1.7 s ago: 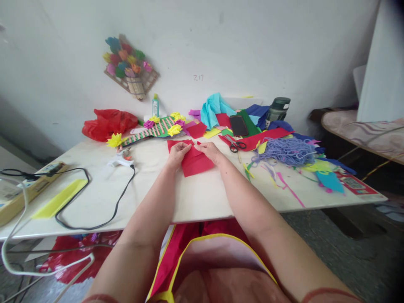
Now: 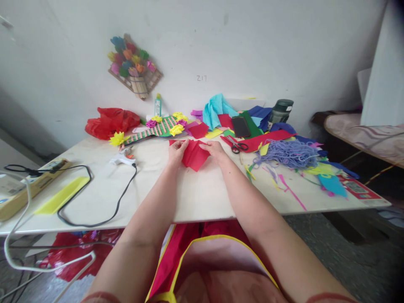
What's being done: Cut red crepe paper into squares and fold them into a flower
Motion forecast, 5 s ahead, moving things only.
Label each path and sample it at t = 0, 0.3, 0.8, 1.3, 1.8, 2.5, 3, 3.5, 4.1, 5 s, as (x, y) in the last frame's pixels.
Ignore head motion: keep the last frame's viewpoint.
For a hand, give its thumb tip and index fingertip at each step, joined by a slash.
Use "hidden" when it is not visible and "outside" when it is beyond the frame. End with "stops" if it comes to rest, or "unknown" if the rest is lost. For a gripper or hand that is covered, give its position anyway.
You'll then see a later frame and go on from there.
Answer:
right hand: (198, 145)/(201, 146) (195, 150)/(199, 151) (196, 147)/(196, 148) (196, 147)/(197, 147) (196, 147)/(198, 148) (198, 146)/(195, 145) (198, 147)/(194, 142) (201, 149)/(193, 145) (195, 146)/(193, 148) (195, 148)/(194, 153)

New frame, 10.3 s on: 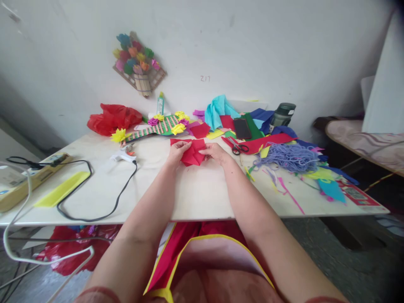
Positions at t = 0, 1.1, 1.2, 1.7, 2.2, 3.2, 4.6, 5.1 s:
right hand: (198, 152)/(200, 151) (202, 148)/(203, 148) (202, 148)/(203, 147) (203, 147)/(202, 145) (204, 147)/(202, 144) (207, 144)/(203, 145) (199, 147)/(199, 143) (199, 147)/(198, 143)

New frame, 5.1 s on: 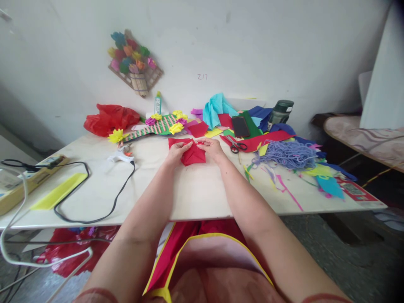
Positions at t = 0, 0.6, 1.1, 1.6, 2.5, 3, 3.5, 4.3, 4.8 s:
right hand: (197, 146)/(196, 142) (197, 143)/(201, 148) (196, 145)/(201, 149) (200, 137)/(199, 146) (196, 145)/(199, 149) (197, 145)/(200, 148) (195, 147)/(197, 149) (194, 147)/(199, 149) (196, 144)/(201, 147)

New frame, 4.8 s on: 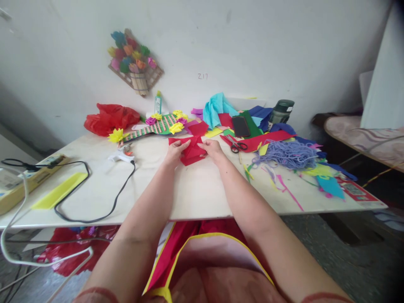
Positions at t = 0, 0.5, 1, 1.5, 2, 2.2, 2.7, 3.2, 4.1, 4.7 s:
right hand: (196, 143)/(201, 146) (195, 142)/(200, 146) (197, 144)/(199, 146) (195, 145)/(197, 147) (195, 146)/(197, 147) (196, 147)/(198, 146) (199, 144)/(197, 137) (195, 155)/(187, 150) (191, 152)/(194, 152) (192, 149)/(195, 151)

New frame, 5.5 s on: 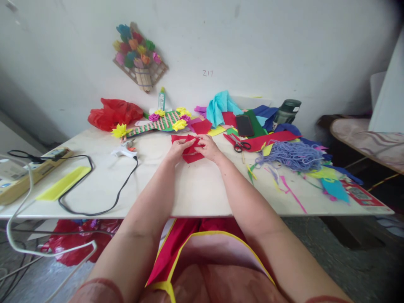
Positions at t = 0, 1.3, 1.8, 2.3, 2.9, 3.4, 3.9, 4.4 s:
right hand: (195, 148)/(199, 150) (201, 138)/(202, 142) (197, 143)/(204, 146) (197, 148)/(200, 146) (199, 143)/(202, 143) stops

